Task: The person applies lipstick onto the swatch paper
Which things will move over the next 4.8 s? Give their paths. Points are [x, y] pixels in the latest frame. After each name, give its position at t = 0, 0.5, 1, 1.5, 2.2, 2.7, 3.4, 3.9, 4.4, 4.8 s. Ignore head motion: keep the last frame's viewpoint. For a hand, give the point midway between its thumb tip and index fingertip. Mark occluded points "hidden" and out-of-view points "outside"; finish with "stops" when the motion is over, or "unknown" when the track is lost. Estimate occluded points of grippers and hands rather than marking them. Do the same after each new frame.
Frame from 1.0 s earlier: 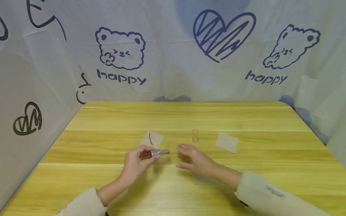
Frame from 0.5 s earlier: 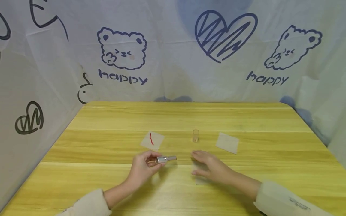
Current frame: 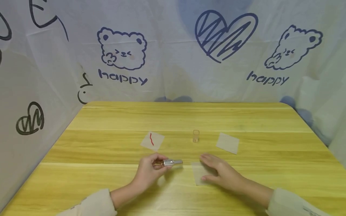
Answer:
lipstick in metallic tube: [168, 163] [175, 163] [181, 160] [187, 159] [194, 159] [195, 159] [196, 160] [197, 163] [197, 165] [197, 167]
left hand: [169, 161] [175, 161] [182, 159] [187, 157] [193, 156] [194, 157] [195, 158] [195, 161] [196, 164] [195, 165]
right hand: [197, 164] [204, 165] [207, 167] stops

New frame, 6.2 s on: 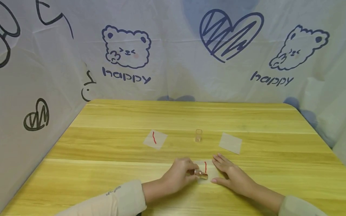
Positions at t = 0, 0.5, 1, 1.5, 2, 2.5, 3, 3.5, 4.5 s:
lipstick in metallic tube: [198, 173] [198, 175] [198, 177] [196, 167] [191, 156] [189, 153] [192, 149] [199, 143] [219, 134]
left hand: [197, 171] [197, 173] [198, 175] [196, 166] [191, 155] [188, 151] [191, 147] [199, 141] [218, 133]

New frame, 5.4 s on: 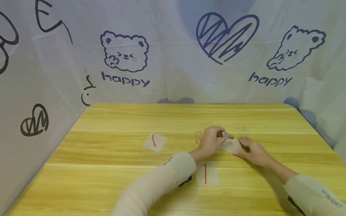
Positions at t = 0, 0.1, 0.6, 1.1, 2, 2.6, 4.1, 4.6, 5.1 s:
lipstick in metallic tube: [225, 134] [225, 135] [225, 134] [227, 135] [227, 137] [227, 137] [228, 140] stops
left hand: [223, 133] [223, 134] [223, 133] [224, 134] [224, 135] [224, 135] [225, 140] stops

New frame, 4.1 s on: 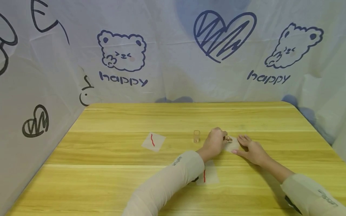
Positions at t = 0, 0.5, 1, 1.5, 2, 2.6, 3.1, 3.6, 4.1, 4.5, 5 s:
lipstick in metallic tube: [228, 139] [228, 140] [229, 141] [230, 142] [230, 142] [229, 142] [228, 141] [224, 139] [220, 146] [209, 150] [197, 150]
left hand: [224, 138] [224, 140] [226, 141] [227, 141] [226, 142] [225, 143] [225, 141] [222, 138] [217, 144] [207, 149] [196, 149]

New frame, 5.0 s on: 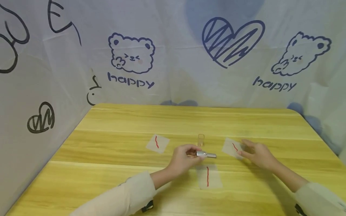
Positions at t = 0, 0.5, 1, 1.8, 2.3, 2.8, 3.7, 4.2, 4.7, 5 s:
lipstick in metallic tube: [202, 154] [192, 151] [191, 153] [197, 156] [197, 156] [199, 156] [201, 156] [201, 160] stops
left hand: [200, 153] [191, 150] [189, 152] [195, 155] [195, 156] [196, 156] [198, 159] [199, 161] stops
right hand: [235, 143] [225, 151] [209, 156] [203, 154] [202, 154] [202, 152] [198, 152] [197, 154] stops

